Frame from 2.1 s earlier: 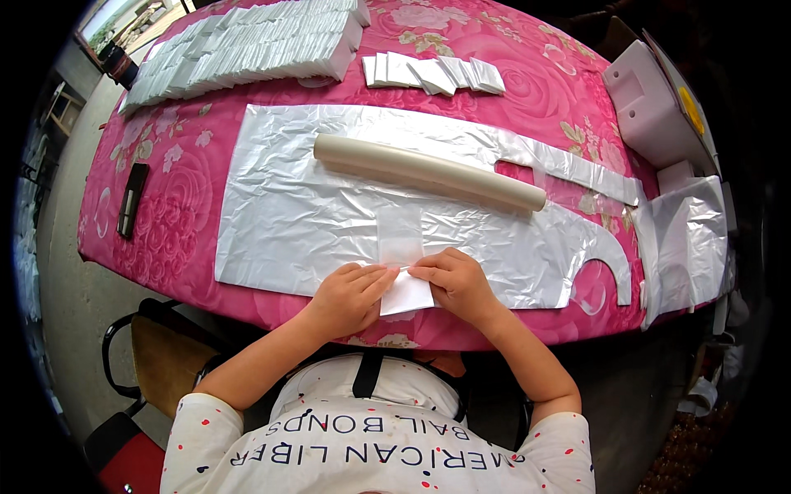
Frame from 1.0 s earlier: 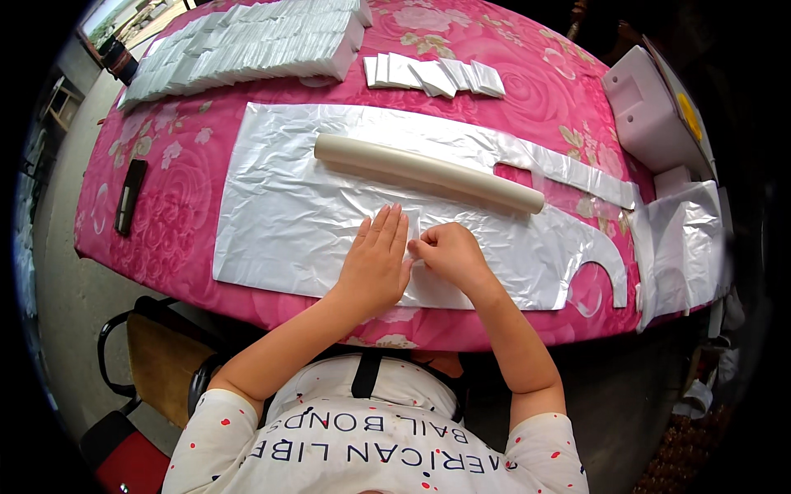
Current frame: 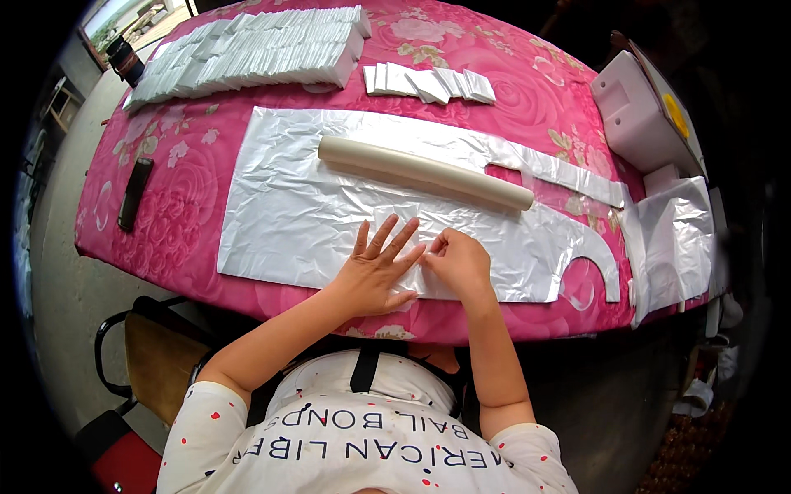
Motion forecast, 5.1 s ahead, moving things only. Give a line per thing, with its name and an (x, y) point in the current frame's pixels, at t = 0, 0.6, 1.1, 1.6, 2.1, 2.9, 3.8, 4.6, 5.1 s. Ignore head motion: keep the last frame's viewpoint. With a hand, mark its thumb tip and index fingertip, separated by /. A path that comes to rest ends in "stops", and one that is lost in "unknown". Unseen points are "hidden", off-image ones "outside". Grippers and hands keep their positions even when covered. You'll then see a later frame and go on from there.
beige plastic tube: (428, 172) (428, 172) (428, 172) (428, 172) (428, 172) (437, 197) (456, 231) (473, 231) (475, 231)
small folded white plastic apron: (395, 235) (397, 233) (382, 240) (335, 327) (485, 92) (495, 98) stops
thin translucent plastic apron sheet: (365, 204) (365, 204) (365, 204) (365, 204) (365, 204) (365, 204) (365, 204) (496, 229) (426, 231)
left hand: (411, 288)/(421, 240) (358, 298)/(368, 270) (329, 344)/(339, 344) (312, 337)/(312, 325) (309, 334)/(313, 323) (344, 330)/(356, 323) (452, 286)/(457, 229) (472, 284)/(480, 235) (366, 244)/(369, 253)
right hand: (422, 258)/(438, 253) (422, 262)/(434, 261) (343, 257)/(351, 217) (347, 313)/(351, 306) (490, 92)/(494, 95) (469, 255)/(476, 218) (519, 257)/(526, 235) (575, 265)/(582, 266) (453, 325)/(468, 318)

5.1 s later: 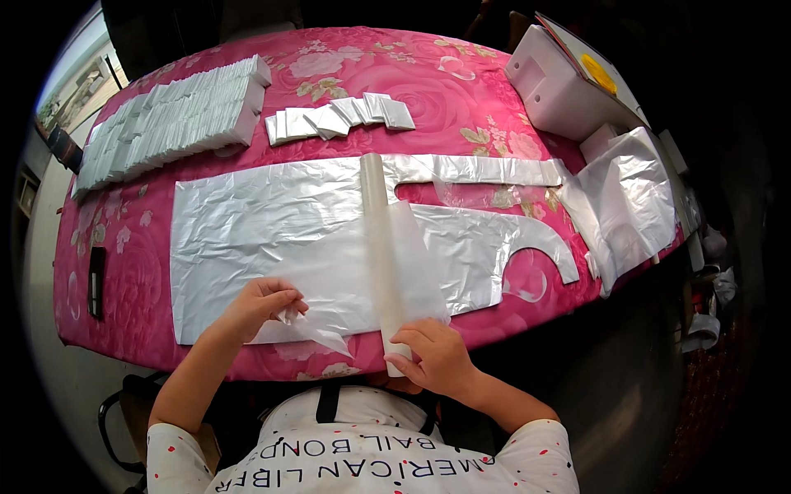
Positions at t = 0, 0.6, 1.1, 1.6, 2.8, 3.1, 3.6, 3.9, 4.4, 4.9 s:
beige plastic tube: (383, 262) (394, 261) (398, 268) (392, 271) (396, 263) (396, 263) (397, 268) (401, 272) (313, 267) (268, 275)
thin translucent plastic apron sheet: (352, 266) (303, 252) (298, 251) (298, 251) (291, 215) (290, 242) (290, 247) (331, 247) (312, 254) (268, 261)
left hand: (295, 293)/(301, 300) (216, 292)/(219, 289) (359, 281)/(365, 245) (380, 286)/(374, 245) (385, 286)/(375, 245) (387, 284)/(380, 243) (346, 180)/(359, 177) (344, 169)/(368, 183) (223, 242)/(238, 239) (182, 371)/(192, 362)
right hand: (390, 354)/(403, 344) (406, 361)/(418, 359) (405, 369)/(418, 368) (396, 305)/(416, 321) (229, 215)/(233, 203) (217, 295)/(208, 257) (400, 275)/(398, 241) (408, 272)/(403, 237) (270, 315)/(254, 285) (278, 284)/(253, 251)

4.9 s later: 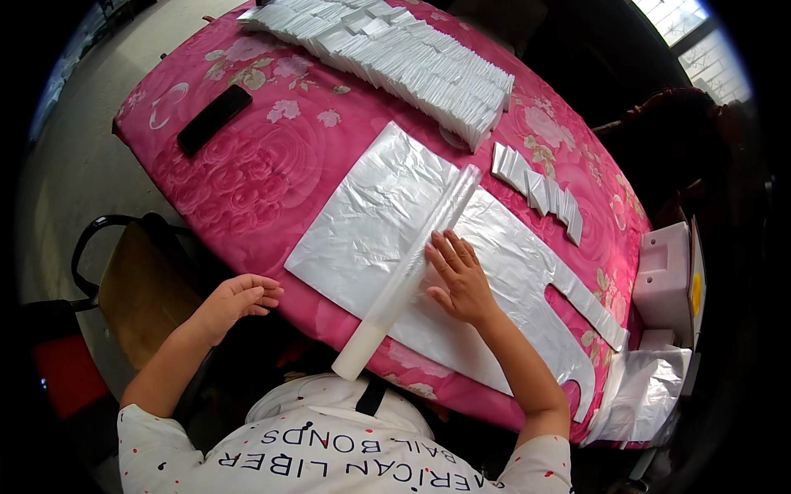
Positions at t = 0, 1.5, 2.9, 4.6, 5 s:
beige plastic tube: (410, 268) (475, 299) (414, 333) (481, 319) (481, 319)
thin translucent plastic apron sheet: (418, 257) (490, 274) (433, 318) (478, 293) (471, 297)
left hand: (262, 289)/(277, 285) (407, 401)/(419, 375) (360, 369)/(361, 375) (414, 387)/(446, 353) (407, 400)/(435, 362)
right hand: (425, 288)/(426, 245) (519, 247)/(509, 226) (497, 285)/(490, 284) (521, 261)/(518, 259) (510, 294)/(516, 269)

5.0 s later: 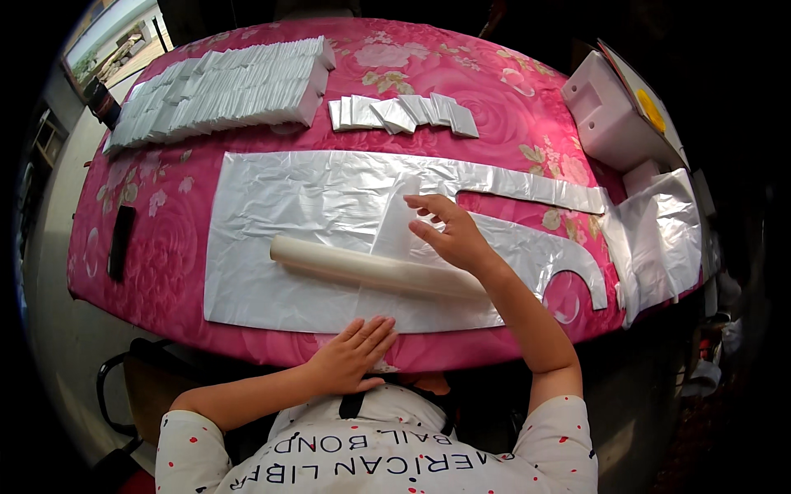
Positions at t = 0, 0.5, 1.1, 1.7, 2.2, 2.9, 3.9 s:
beige plastic tube: (383, 272) (498, 215) (424, 256) (398, 227) (402, 199) stops
thin translucent plastic apron sheet: (387, 253) (391, 256) (388, 274) (385, 261) (383, 283) (387, 280) (391, 246)
left hand: (385, 382)/(390, 333) (392, 385)/(399, 338) (292, 388)/(310, 377) (379, 364)/(406, 334) (363, 373)/(385, 350) (359, 335)/(385, 297) (396, 312)/(389, 264)
right hand: (411, 228)/(407, 201) (506, 246)/(505, 215) (453, 280)/(444, 246) (423, 234)/(405, 214) (409, 285)/(383, 270) (405, 315)/(390, 295) (396, 271)/(409, 262)

